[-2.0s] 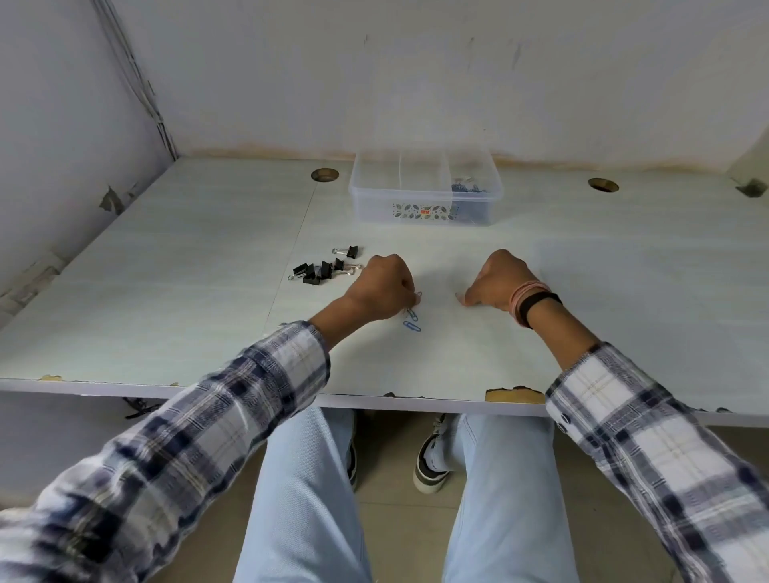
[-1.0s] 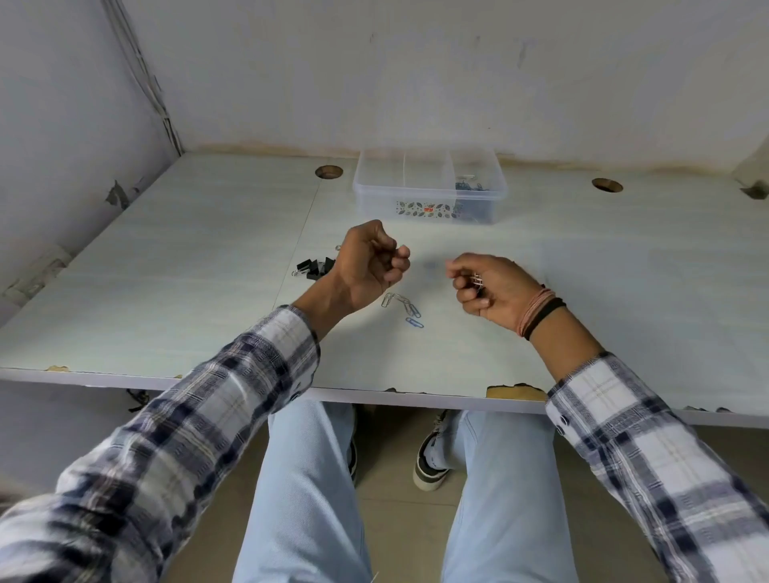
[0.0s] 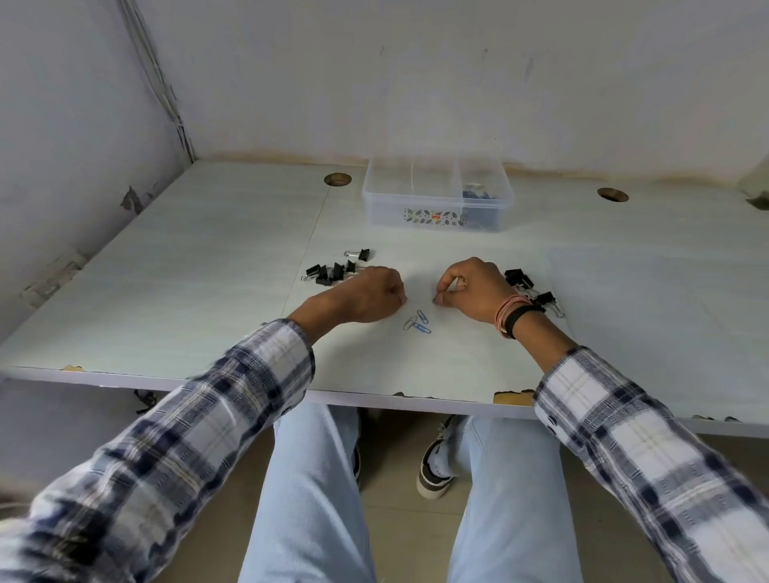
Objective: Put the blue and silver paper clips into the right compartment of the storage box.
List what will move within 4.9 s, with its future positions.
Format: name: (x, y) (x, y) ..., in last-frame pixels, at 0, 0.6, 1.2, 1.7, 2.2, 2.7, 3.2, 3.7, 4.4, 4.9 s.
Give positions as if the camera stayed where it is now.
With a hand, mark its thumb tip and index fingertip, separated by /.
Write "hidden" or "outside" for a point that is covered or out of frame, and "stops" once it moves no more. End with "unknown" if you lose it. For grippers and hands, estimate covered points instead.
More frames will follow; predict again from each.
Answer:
bunch of blue and silver paper clips: (417, 322) (417, 322) (417, 322) (417, 322) (417, 325) (400, 291) (417, 323) (412, 313) (406, 302) (440, 206)
bunch of blue and silver paper clips: (454, 285) (444, 294) (441, 302) (430, 310) hidden hidden hidden hidden hidden (497, 216)
left hand: (399, 296)/(397, 303) (397, 304)/(373, 310) (403, 305)/(384, 310) (412, 318)/(405, 316) (408, 318)/(394, 312) (404, 285)/(416, 288) (417, 322)/(418, 315) (416, 304)/(404, 313) (415, 277)/(429, 286) (440, 191)/(451, 199)
right hand: (435, 299)/(440, 293) (438, 300)/(435, 293) (453, 302)/(442, 307) (421, 317)/(429, 306) (430, 304)/(443, 305) (429, 307)/(438, 311) (425, 312)/(448, 321) (443, 288)/(457, 295) (425, 259)/(432, 274) (500, 190)/(484, 193)

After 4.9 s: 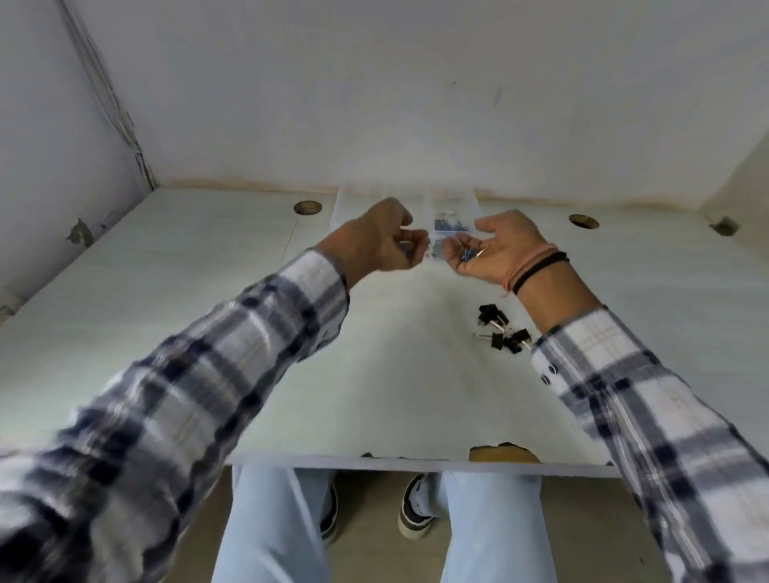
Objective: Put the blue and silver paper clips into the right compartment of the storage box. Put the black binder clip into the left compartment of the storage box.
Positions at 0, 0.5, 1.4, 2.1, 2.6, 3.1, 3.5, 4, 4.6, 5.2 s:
bunch of blue and silver paper clips: (407, 246) (452, 216) (445, 226) stops
bunch of blue and silver paper clips: (467, 254) (463, 213) (455, 226) stops
bunch of black binder clips: (300, 310) (300, 310) (300, 310) (350, 305) (369, 313) (352, 314) (360, 324) (339, 300) (376, 228) (387, 222)
bunch of black binder clips: (502, 329) (502, 329) (502, 329) (443, 311) (418, 322) (423, 322) (409, 326) (424, 296) (439, 231) hidden
left hand: (408, 228)/(421, 236) (466, 180)/(424, 164) (345, 240)/(353, 242) (354, 310)/(343, 297) (379, 333)/(369, 305) (352, 296)/(358, 295) (378, 340)/(360, 324) (347, 289)/(347, 300) (382, 200)/(385, 217) (377, 230)/(376, 239)
right hand: (470, 228)/(454, 231) (499, 152)/(474, 193) (475, 264)/(473, 278) (435, 317)/(451, 311) (401, 341)/(415, 305) (434, 306)/(424, 303) (400, 339)/(405, 325) (428, 295)/(420, 294) (446, 209)/(437, 212) (426, 260)/(429, 260)

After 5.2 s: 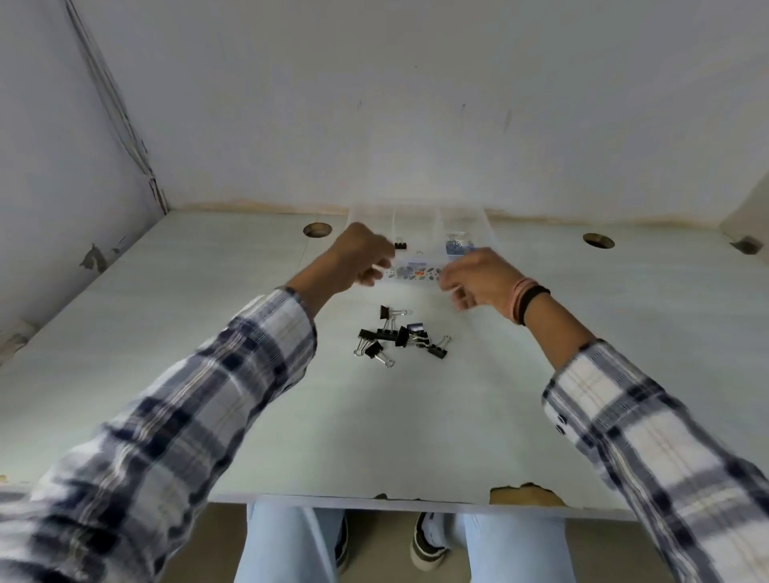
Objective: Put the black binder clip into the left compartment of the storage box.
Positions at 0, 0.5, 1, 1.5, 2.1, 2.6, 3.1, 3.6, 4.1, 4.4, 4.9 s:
bunch of black binder clips: (386, 326) (389, 327) (393, 316) (421, 326) (412, 274) (405, 233) (415, 247) stops
bunch of black binder clips: (411, 334) (409, 330) (429, 313) (456, 307) (492, 306) (434, 227) (431, 245) stops
pair of black binder clips: (370, 344) (370, 344) (370, 344) (370, 344) (370, 344) (370, 344) (370, 344) (379, 342) (397, 273) (409, 230) (417, 372)
pair of black binder clips: (433, 349) (433, 349) (433, 349) (433, 349) (433, 349) (433, 349) (433, 349) (421, 344) (434, 275) (432, 234) (430, 383)
left hand: (389, 254)/(388, 263) (395, 347)/(395, 325) (392, 317)/(388, 318) (427, 315)/(403, 304) (430, 310)/(415, 316) (417, 223)/(406, 223) (381, 342)/(389, 309) (386, 354)/(380, 347) (403, 264)/(395, 272) (417, 226)/(402, 229) (357, 235)/(341, 225)
right hand: (440, 284)/(442, 284) (405, 347)/(408, 334) (423, 314)/(426, 321) (452, 277)/(433, 300) (497, 282)/(473, 297) (441, 190)/(428, 214) (431, 336)/(440, 319) (413, 355)/(417, 346) (431, 272)/(438, 267) (439, 233)/(439, 230) (480, 237)/(493, 226)

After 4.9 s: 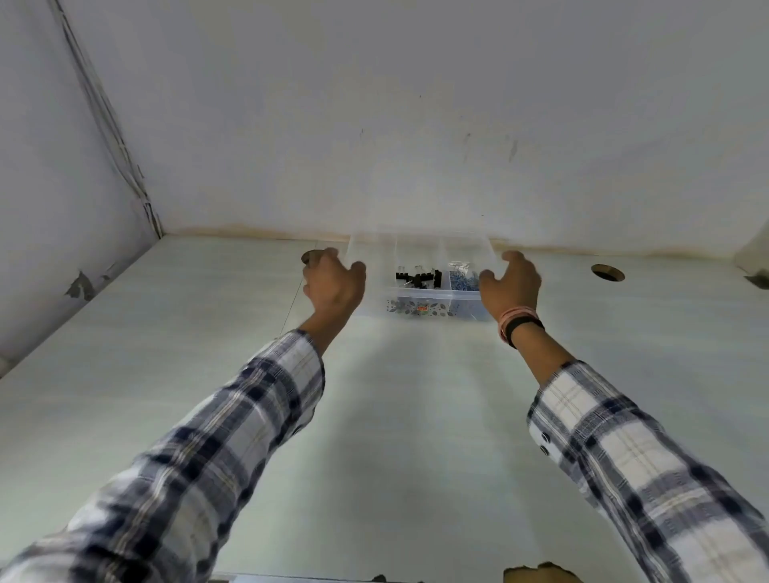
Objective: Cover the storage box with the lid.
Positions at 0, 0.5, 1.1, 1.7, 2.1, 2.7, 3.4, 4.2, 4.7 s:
clear plastic storage box: (421, 278) (421, 336) (425, 407) stops
translucent plastic lid: (682, 418) (682, 418) (682, 418) (675, 433) (549, 283) (415, 265) (423, 355) stops
left hand: (357, 268)/(340, 257) (339, 343)/(334, 334) (317, 414)/(310, 393) (361, 390)/(349, 359) (386, 361)/(369, 318) (295, 244)/(293, 248) (335, 328)/(298, 356) (333, 287)/(314, 306) (344, 290)/(320, 294)
right hand: (487, 273)/(500, 260) (506, 344)/(519, 330) (529, 420)/(543, 397) (583, 447)/(587, 437) (614, 348)/(600, 339) (540, 285)/(563, 249) (546, 365)/(554, 392) (512, 305)/(514, 318) (504, 297)/(520, 305)

